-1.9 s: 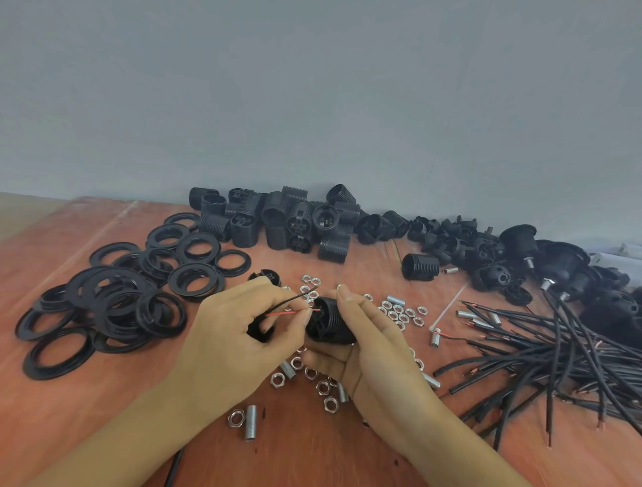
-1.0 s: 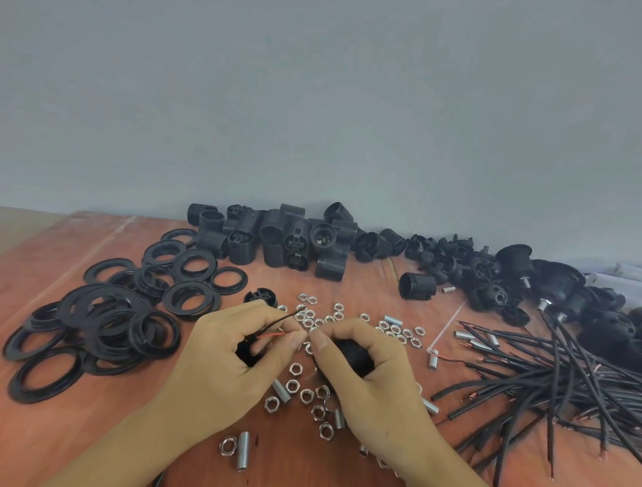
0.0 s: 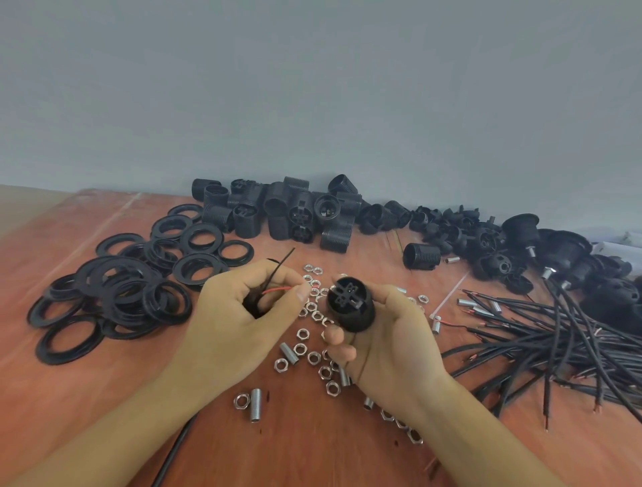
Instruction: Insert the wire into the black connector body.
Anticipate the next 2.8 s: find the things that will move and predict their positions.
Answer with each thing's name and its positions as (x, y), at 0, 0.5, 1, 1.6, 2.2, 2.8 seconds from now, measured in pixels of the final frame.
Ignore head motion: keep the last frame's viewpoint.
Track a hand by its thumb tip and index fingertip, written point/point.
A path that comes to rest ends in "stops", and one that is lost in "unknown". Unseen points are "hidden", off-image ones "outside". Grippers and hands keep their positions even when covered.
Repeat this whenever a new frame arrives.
black threaded connector body: (351, 304) (338, 313) (339, 307) (347, 306) (347, 306) (352, 311)
black two-wire cable: (181, 440) (169, 459) (168, 450) (170, 454) (179, 455) (172, 470)
black housing cap with metal stem: (255, 302) (264, 313) (263, 311) (266, 316) (269, 318) (280, 333)
left hand: (308, 288)/(307, 291) (310, 294)/(311, 300) (308, 299)/(307, 308) (316, 296)/(318, 302) (322, 292)/(318, 300) (336, 320)/(334, 328)
right hand: (350, 285)/(329, 296) (341, 278)/(299, 303) (345, 277)/(320, 294) (339, 282)/(322, 293) (349, 264)/(328, 305) (354, 268)/(341, 321)

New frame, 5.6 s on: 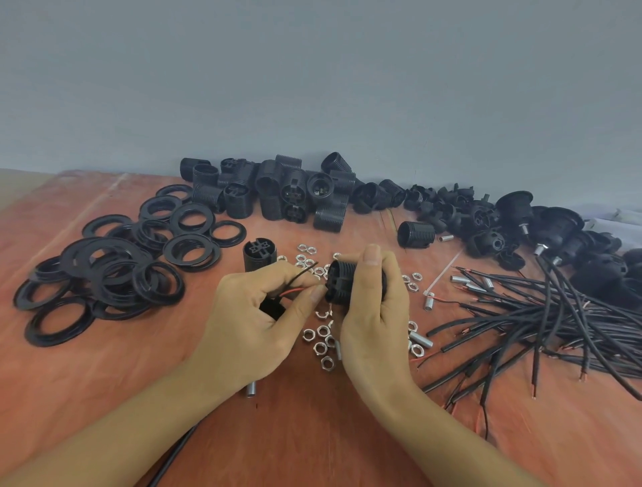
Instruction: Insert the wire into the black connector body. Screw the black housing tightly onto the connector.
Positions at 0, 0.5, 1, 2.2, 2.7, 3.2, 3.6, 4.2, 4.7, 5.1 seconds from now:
black threaded connector body: hidden (348, 281) (350, 286) (347, 285) (344, 286) (340, 288) (337, 291) (338, 289) (336, 291) (366, 264)
black two-wire cable: hidden (191, 427) (177, 437) hidden hidden (171, 428) (168, 434) (179, 428) (168, 442) (198, 399)
black housing cap with metal stem: hidden (264, 298) (271, 308) hidden hidden (267, 304) (266, 306) (261, 300) (261, 304) (275, 278)

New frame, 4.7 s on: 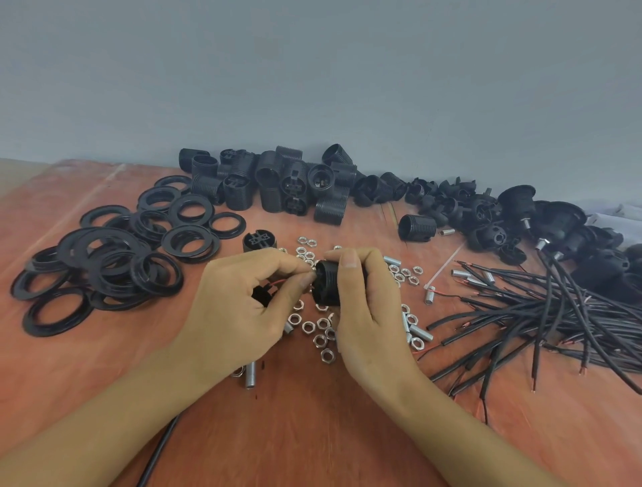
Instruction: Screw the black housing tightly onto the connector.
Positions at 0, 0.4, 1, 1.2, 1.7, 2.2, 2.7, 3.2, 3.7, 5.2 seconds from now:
black threaded connector body: (337, 283) (367, 256) (341, 255) (339, 256) (341, 249) (339, 254) (346, 251) (340, 254) (342, 253) (338, 272)
black two-wire cable: (167, 432) (198, 390) (218, 403) (213, 401) (203, 404) (188, 401) (186, 410) (193, 411) (180, 421) (186, 403)
black housing cap with metal stem: (261, 295) (276, 269) (308, 281) (307, 282) (308, 272) (307, 267) (313, 267) (309, 270) (310, 266) (311, 279)
left hand: (310, 271)/(314, 272) (319, 297)/(309, 233) (336, 297)/(346, 281) (331, 295)/(345, 285) (331, 290)/(347, 266) (328, 269)/(332, 235) (334, 281)/(333, 235) (329, 278)/(332, 229) (324, 275)/(320, 241) (335, 291)/(342, 272)
right hand: (343, 252)/(318, 265) (371, 246)/(368, 233) (352, 259)/(343, 219) (348, 261)/(332, 221) (349, 251)/(340, 214) (343, 256)/(341, 215) (354, 251)/(343, 222) (341, 253)/(336, 218) (349, 249)/(340, 219) (340, 253)/(332, 255)

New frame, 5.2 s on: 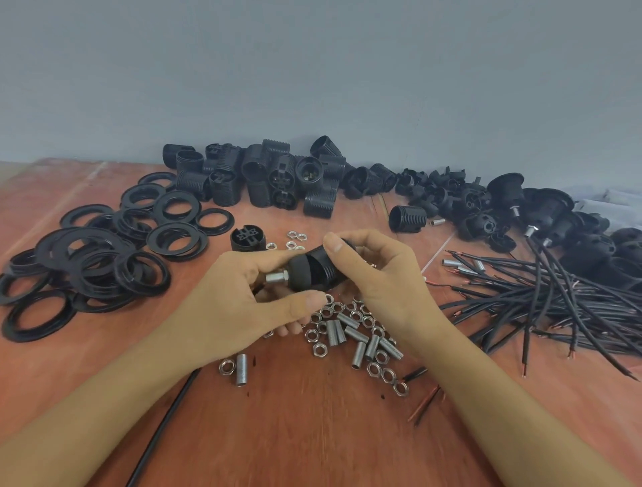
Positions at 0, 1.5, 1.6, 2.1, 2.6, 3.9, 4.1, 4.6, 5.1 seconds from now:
black threaded connector body: (327, 265) (340, 279) (342, 282) (331, 229) (281, 228) (281, 248) (284, 251) (289, 254) (286, 282)
black two-wire cable: (175, 405) (179, 378) (172, 387) (166, 370) (145, 378) hidden hidden hidden (136, 403)
black housing cap with metal stem: (300, 273) (300, 280) (303, 279) (262, 242) (234, 257) (261, 268) (263, 269) (268, 275) (265, 292)
black plastic ring: (215, 221) (215, 221) (215, 221) (215, 221) (215, 221) (346, 228) (346, 234) (321, 254) (316, 282)
left hand: (324, 285)/(331, 265) (315, 225)/(305, 259) (268, 113)/(274, 155) (313, 202)/(306, 197) (269, 247)/(264, 218) (295, 269)/(284, 234) (299, 273)/(286, 237) (302, 282)/(291, 238) (294, 276)/(296, 279)
right hand: (329, 245)/(321, 248) (325, 229)/(321, 272) (331, 232)/(324, 273) (292, 197)/(289, 217) (232, 188)/(230, 196) (358, 219)/(348, 175) (351, 231)/(342, 228) (310, 283)/(316, 217) (305, 329)/(300, 244)

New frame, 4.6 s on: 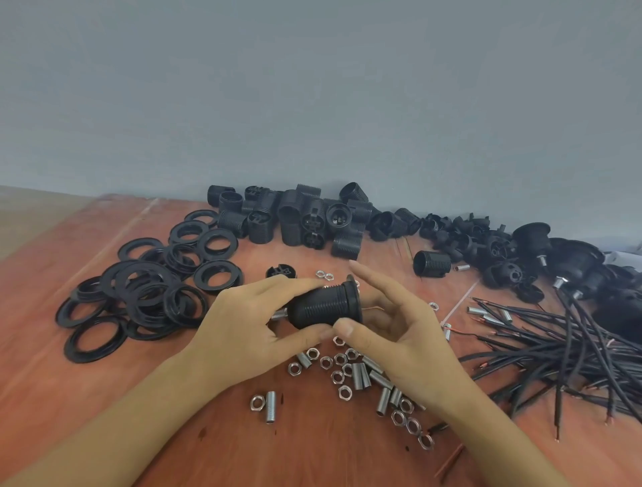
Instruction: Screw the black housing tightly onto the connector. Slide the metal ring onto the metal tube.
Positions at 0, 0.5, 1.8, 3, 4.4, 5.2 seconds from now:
black threaded connector body: (329, 305) (324, 331) (312, 291) (544, 215) (542, 247) (542, 247)
black two-wire cable: hidden (172, 431) (159, 448) hidden (604, 355) (604, 355)
black housing cap with metal stem: (297, 312) (292, 329) (284, 293) hidden (545, 265) (545, 265)
black plastic ring: (353, 302) (349, 329) (333, 286) (539, 205) (541, 237) (541, 237)
silver hex nut: (257, 403) (257, 403) (257, 403) (257, 403) hidden (298, 357)
short threaded metal tube: (412, 297) (412, 297) (412, 297) (412, 297) hidden (350, 321)
left hand: (333, 326)/(323, 282) (327, 320)/(325, 320) (323, 306)/(314, 264) (306, 290)/(325, 289) (286, 394)/(281, 373) (305, 366)/(305, 353)
right hand: (341, 327)/(347, 264) (334, 371)/(332, 289) (416, 263)/(374, 270) (527, 227)/(550, 208) (403, 274)/(397, 270) (348, 327)/(342, 318)

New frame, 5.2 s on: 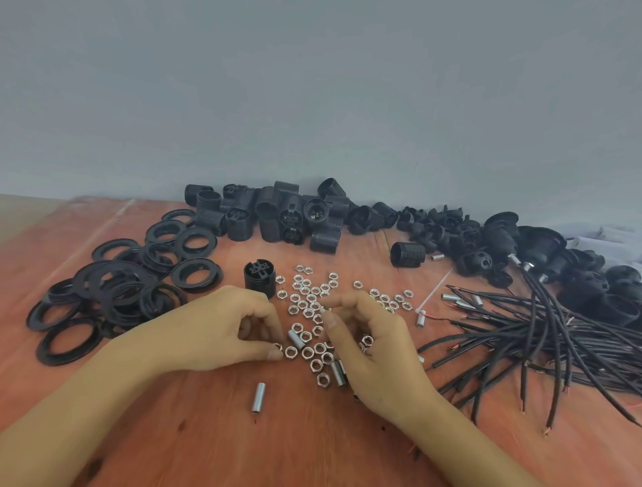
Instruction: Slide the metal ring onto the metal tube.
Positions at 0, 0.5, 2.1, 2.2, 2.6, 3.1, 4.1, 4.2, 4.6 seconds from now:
silver hex nut: (277, 349) (304, 304) (313, 302) (312, 301) (312, 303) (315, 308) stops
short threaded metal tube: (324, 309) (315, 323) (326, 303) (326, 302) (323, 303) (324, 307) (327, 318) (323, 316) (323, 312)
left hand: (284, 357)/(284, 344) (306, 308)/(311, 298) (309, 316)/(321, 294) (308, 313)/(319, 292) (308, 315)/(320, 292) (319, 314)/(322, 297) (317, 317)/(324, 301) (321, 321)/(321, 306) (317, 320)/(317, 301)
right hand: (323, 317)/(317, 308) (307, 329)/(304, 319) (326, 314)/(326, 294) (330, 313)/(328, 293) (328, 312)/(322, 293) (334, 294)/(325, 329) (329, 297)/(326, 318) (318, 314)/(315, 312) (329, 295)/(328, 341)

